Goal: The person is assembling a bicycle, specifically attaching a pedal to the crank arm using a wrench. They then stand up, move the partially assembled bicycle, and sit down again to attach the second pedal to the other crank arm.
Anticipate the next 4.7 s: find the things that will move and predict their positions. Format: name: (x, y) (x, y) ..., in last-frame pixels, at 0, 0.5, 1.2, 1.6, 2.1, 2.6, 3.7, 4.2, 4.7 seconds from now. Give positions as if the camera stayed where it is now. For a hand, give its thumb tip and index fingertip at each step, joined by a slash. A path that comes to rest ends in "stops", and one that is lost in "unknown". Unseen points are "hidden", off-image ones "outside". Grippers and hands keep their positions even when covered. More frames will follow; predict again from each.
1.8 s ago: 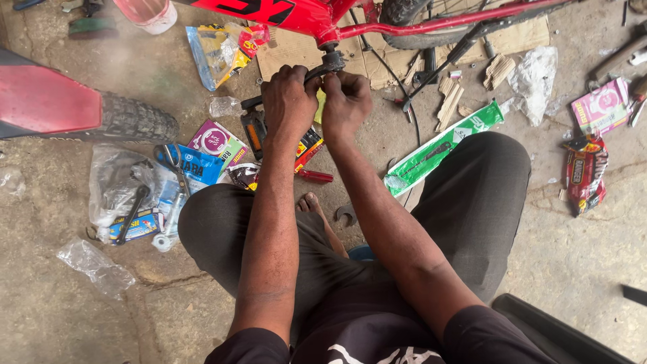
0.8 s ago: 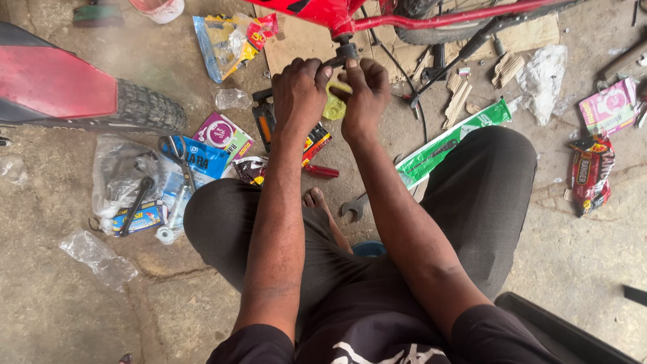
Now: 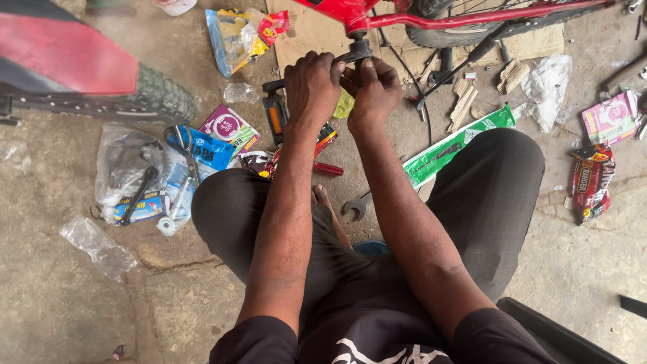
black crank arm with pedal: (282, 89) (283, 90) (293, 86) (304, 75) (298, 81) (301, 83) stops
left hand: (341, 62)/(332, 66) (341, 66)/(331, 67) (298, 42)/(294, 40) (277, 21)/(308, 44) (252, 18)/(294, 45) (259, 21)/(296, 48) (248, 20)/(296, 48) (251, 22)/(299, 48) (252, 24)/(299, 48)
right hand: (370, 60)/(369, 59) (356, 82)/(357, 77) (358, 55)/(353, 56) (355, 60)/(349, 64) (353, 70)/(343, 71) (358, 65)/(353, 69) (366, 61)/(355, 63) (364, 56)/(362, 58) (365, 54)/(363, 57)

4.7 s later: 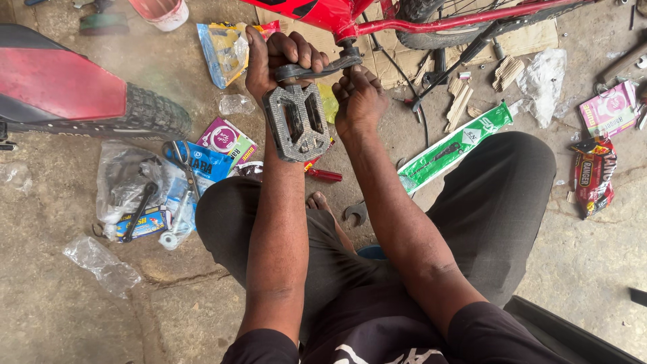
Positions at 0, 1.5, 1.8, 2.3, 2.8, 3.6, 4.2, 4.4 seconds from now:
left hand: (243, 37)/(291, 59) (242, 36)/(295, 55) (238, 36)/(292, 53) (240, 33)/(292, 53) (237, 37)/(290, 54) (238, 42)/(295, 56) (256, 36)/(317, 49) (258, 54)/(327, 59)

